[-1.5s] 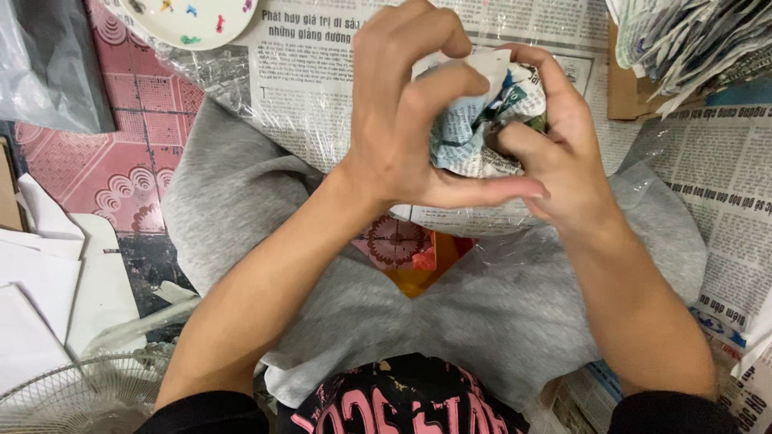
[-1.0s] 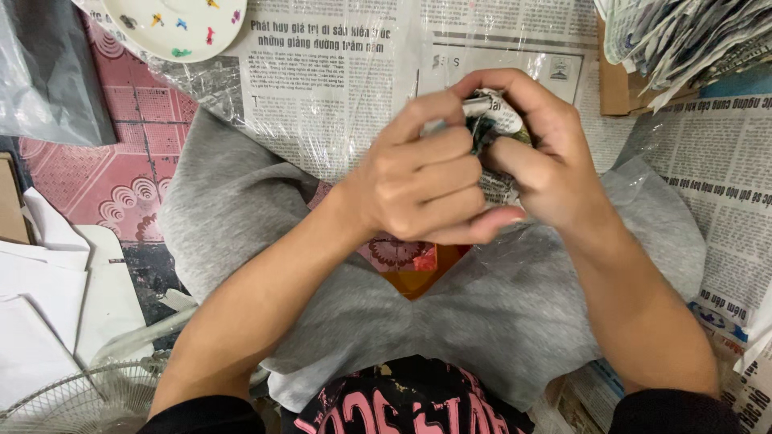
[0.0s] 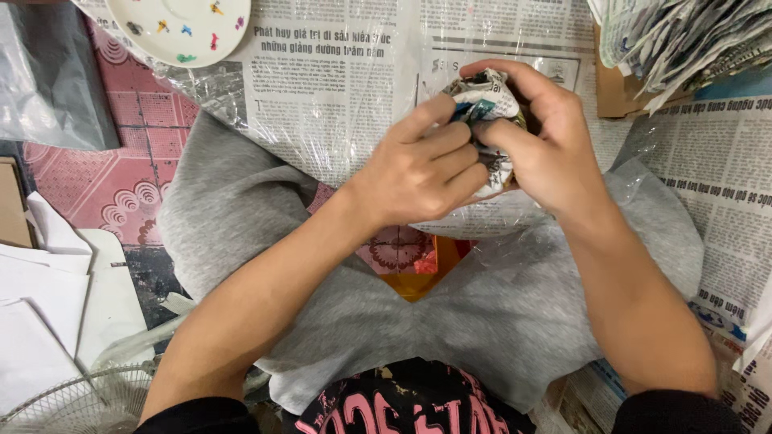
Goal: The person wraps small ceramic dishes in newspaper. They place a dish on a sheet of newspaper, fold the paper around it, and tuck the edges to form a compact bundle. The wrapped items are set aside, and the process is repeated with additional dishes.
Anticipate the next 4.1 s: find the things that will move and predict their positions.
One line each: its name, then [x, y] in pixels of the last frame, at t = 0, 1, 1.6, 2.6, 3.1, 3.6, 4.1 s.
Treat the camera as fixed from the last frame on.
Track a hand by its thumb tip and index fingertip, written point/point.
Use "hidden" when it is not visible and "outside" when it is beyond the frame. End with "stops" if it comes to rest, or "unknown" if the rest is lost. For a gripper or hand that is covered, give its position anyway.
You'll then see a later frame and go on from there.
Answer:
newspaper-wrapped dish bundle: [485, 127] [472, 92] [470, 103] [456, 129] [454, 138] [455, 143] [452, 148]
left hand: [464, 164]/[458, 170] [491, 156]/[474, 128] [488, 150]/[462, 145] [477, 181]/[477, 72] [456, 184]/[478, 86] [464, 174]/[495, 84] [464, 169]/[495, 89]
right hand: [485, 127]/[466, 75] [493, 96]/[492, 60] [488, 97]/[470, 71] [458, 192]/[457, 158] [459, 221]/[451, 171] [475, 149]/[467, 161] [478, 157]/[467, 163]

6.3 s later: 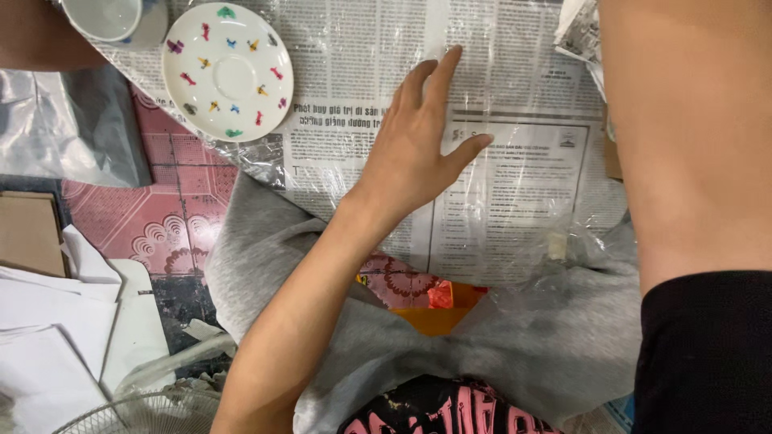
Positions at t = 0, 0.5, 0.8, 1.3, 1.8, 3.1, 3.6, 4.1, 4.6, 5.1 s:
newspaper sheet with blue photo: hidden hidden hidden [510, 103] [502, 120] [468, 115] [473, 102] [464, 162] [488, 141] [513, 145]
left hand: [487, 142]/[450, 51] [479, 151]/[459, 70] [482, 155]/[466, 78] [467, 94]/[484, 99] [460, 136]/[486, 130] [354, 100]/[361, 105] [323, 91]/[332, 78] [319, 90]/[339, 89] [356, 97]/[341, 79] [431, 147]/[412, 72]

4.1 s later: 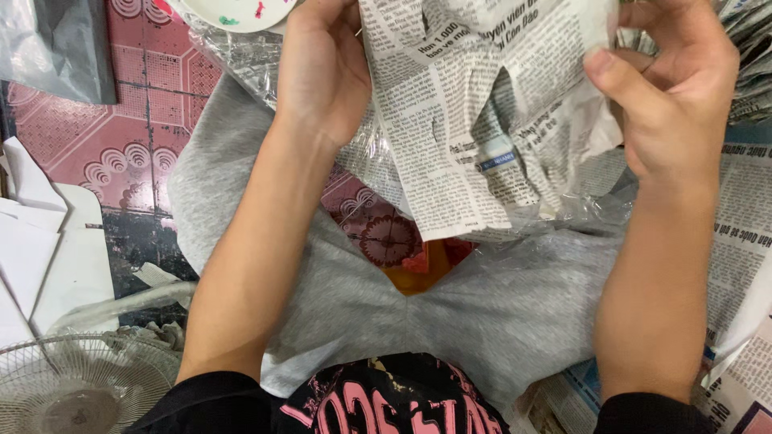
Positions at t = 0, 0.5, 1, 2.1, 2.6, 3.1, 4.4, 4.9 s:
newspaper sheet with blue photo: [489, 102] [516, 83] [539, 93] [498, 103] [461, 96] [446, 96] [434, 87] [434, 87]
left hand: outside [385, 4]/outside [467, 65]/outside [386, 55]/[394, 32] [356, 92]/[353, 61] [357, 89]/[342, 50] [231, 19]/outside unknown
right hand: [598, 62]/outside [589, 59]/[605, 22] [588, 51]/[595, 36] [666, 40]/[650, 27] [616, 64]/[630, 45] [528, 88]/[541, 49] [385, 210]/[369, 127] [393, 184]/[388, 114]

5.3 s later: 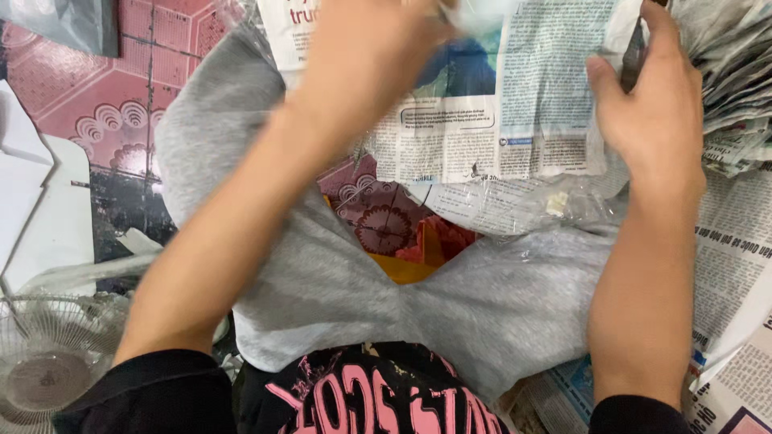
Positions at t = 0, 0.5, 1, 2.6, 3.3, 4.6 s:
newspaper sheet with blue photo: [464, 90] [452, 109] [453, 108] [503, 93] [468, 81] [462, 89]
small white ceramic cup: [480, 12] [488, 57] [488, 54] hidden hidden hidden
left hand: [457, 49]/[455, 26] [462, 101]/[465, 62] [346, 29]/outside [471, 82]/[485, 64] [435, 6]/outside outside/[431, 13]
right hand: [594, 66]/[641, 6] [594, 50]/[644, 6] [560, 56]/[562, 63] [511, 137]/[532, 86] [483, 66]/[487, 66] [448, 128]/[467, 80]

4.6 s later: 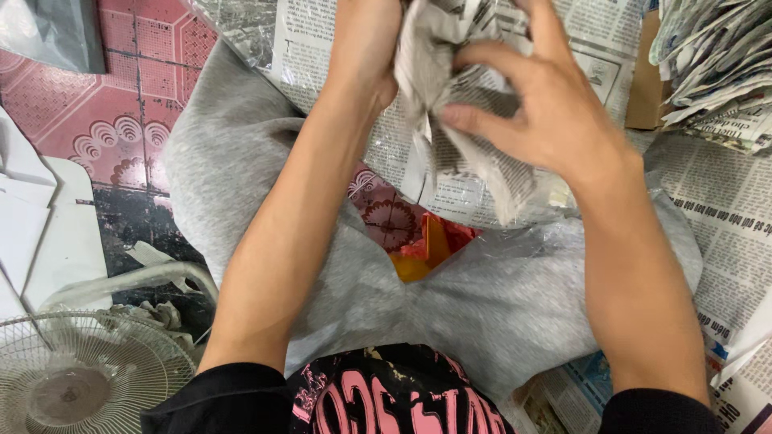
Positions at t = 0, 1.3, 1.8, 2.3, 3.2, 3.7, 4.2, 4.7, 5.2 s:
newspaper sheet with blue photo: [456, 72] [467, 72] [484, 68] [481, 64] [479, 84] [483, 67] [482, 67] [481, 76] [478, 78]
left hand: outside [441, 43]/outside [463, 54]/[454, 37] [449, 36]/[472, 19] [450, 48]/outside [457, 49]/outside [476, 29]/[477, 4] [453, 53]/[470, 16] [467, 66]/[452, 20]
right hand: [441, 119]/[459, 65] [481, 39]/[502, 12] [494, 47]/[495, 18] [526, 36]/outside [504, 103]/[493, 50] [490, 123]/[492, 87] [487, 129]/[473, 70] [499, 128]/[491, 83] [503, 124]/[487, 78]

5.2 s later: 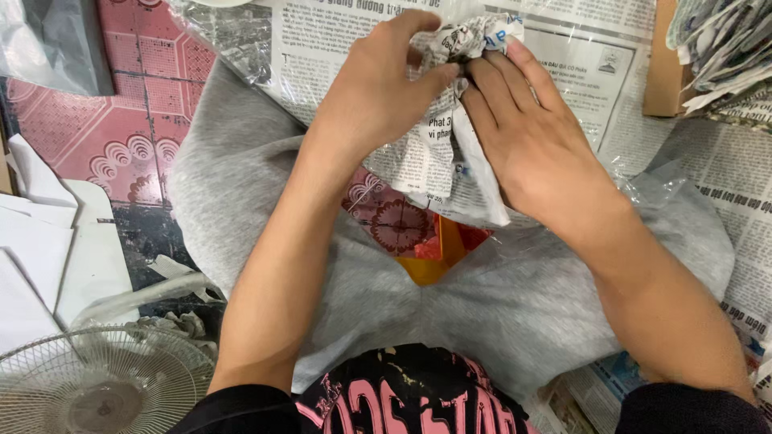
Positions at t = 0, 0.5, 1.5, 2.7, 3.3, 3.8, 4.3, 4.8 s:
newspaper sheet with blue photo: [464, 78] [466, 94] [466, 94] [518, 44] [495, 75] [495, 71] [498, 65] [493, 90]
left hand: [452, 68]/[435, 21] [479, 105]/[417, 56] [462, 80]/[431, 65] [473, 100]/[496, 50] [454, 102]/[467, 94] [468, 125]/[465, 103] [500, 121]/[469, 104] [472, 22]/[456, 92]
right hand: [493, 125]/[473, 78] [497, 148]/[480, 92] [471, 180]/[470, 80] [498, 116]/[526, 43] [478, 137]/[497, 94] [481, 151]/[493, 103] [500, 118]/[504, 102] [521, 52]/[513, 64]

